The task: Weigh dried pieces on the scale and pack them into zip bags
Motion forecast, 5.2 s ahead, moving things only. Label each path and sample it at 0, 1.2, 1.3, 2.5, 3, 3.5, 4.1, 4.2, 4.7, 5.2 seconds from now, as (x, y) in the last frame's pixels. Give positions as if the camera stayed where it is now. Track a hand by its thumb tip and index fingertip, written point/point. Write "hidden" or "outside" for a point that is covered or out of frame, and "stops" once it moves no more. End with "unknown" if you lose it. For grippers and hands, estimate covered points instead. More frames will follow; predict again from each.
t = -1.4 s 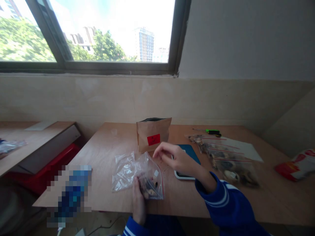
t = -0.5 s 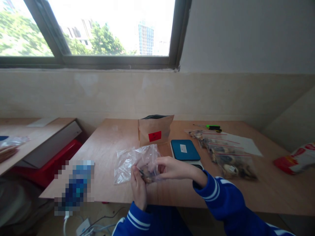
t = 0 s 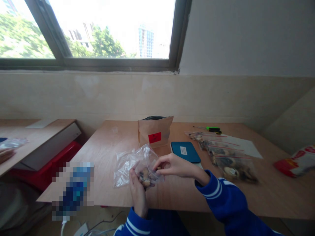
clear zip bag with red seal: (147, 168) (146, 169) (146, 169) (141, 172) (141, 166) (140, 167) stops
dark curved dried slice: hidden hidden hidden hidden hidden hidden (153, 146) (155, 133) hidden hidden
right hand: (157, 174)/(152, 172) (152, 182)/(146, 172) (152, 178)/(148, 172) (157, 121)/(155, 118) unknown

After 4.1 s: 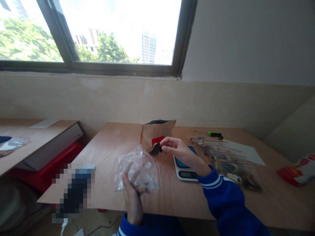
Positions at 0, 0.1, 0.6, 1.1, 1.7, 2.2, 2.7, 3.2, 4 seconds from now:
clear zip bag with red seal: (142, 172) (141, 172) (140, 173) (142, 172) (145, 176) (140, 167) (133, 172) (138, 166) (131, 166)
dark curved dried slice: (156, 149) (159, 136) hidden hidden hidden hidden hidden hidden hidden
tan dried chunk: (141, 189) (140, 190) (138, 190) (142, 189) (146, 179) (150, 170) hidden hidden hidden
left hand: (126, 174)/(130, 163) (125, 175)/(129, 164) (123, 176)/(127, 166) (124, 174)/(130, 164) (130, 172)/(135, 162) (127, 166)/(132, 158) (114, 172)/(122, 162) (123, 171)/(130, 158) (118, 159)/(124, 156)
right hand: (162, 148)/(160, 145) (164, 135)/(163, 132) (162, 121)/(159, 122) (151, 167)/(150, 172) (144, 200)/(136, 189) (155, 171)/(149, 166) (159, 122)/(156, 120) (146, 175)/(142, 177) (163, 130)/(159, 130)

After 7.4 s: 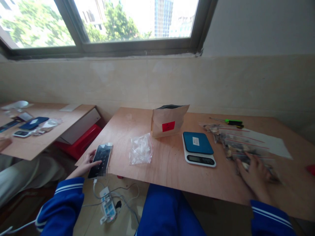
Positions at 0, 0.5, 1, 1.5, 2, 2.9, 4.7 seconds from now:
clear zip bag of mixed dried pieces: (256, 168) (256, 168) (253, 166) (196, 177) (171, 177) (165, 171) (199, 178)
round white dried piece: hidden hidden (244, 168) (195, 180) hidden hidden (205, 180)
left hand: (102, 159)/(98, 150) (101, 161)/(99, 151) (92, 151)/(94, 148) (170, 166)/(180, 174) (170, 170)/(170, 173) (172, 175)/(169, 183) (101, 156)/(96, 155)
right hand: (239, 158)/(246, 153) (239, 158)/(246, 153) (247, 157)/(249, 157) (212, 174)/(201, 174) (181, 188)/(171, 177) (179, 173)/(178, 177) (209, 165)/(209, 162)

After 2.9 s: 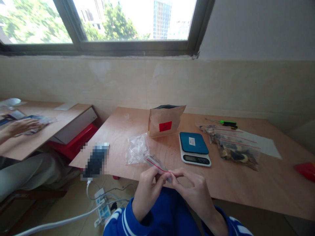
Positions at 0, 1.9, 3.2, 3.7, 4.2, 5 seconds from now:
clear zip bag of mixed dried pieces: (161, 170) (194, 177) (181, 179) (168, 177) (158, 171) (165, 157)
round white dried piece: hidden (200, 179) (187, 179) (171, 182) (157, 185) (163, 165)
left hand: (168, 174)/(165, 182) (97, 156)/(91, 155) (135, 165)/(138, 160) (153, 172)/(157, 165) (147, 161)/(144, 158) (154, 144)/(158, 141)
right hand: (175, 171)/(174, 176) (204, 164)/(204, 161) (191, 163)/(189, 161) (179, 163)/(183, 162) (167, 169)/(160, 166) (162, 154)/(160, 146)

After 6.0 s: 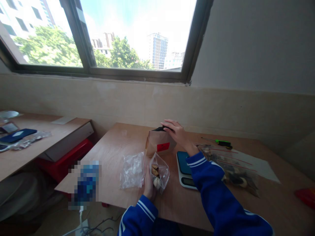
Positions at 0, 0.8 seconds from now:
right hand: (164, 129)/(160, 124) (155, 171)/(149, 167)

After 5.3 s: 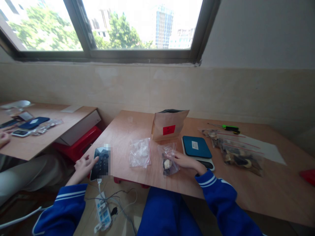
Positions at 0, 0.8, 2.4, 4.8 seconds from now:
clear zip bag of mixed dried pieces: (169, 159) (170, 163) (165, 148) (170, 155)
right hand: (166, 156)/(165, 159) (169, 166)/(166, 161) (171, 115)/(166, 112) (165, 166)/(163, 166)

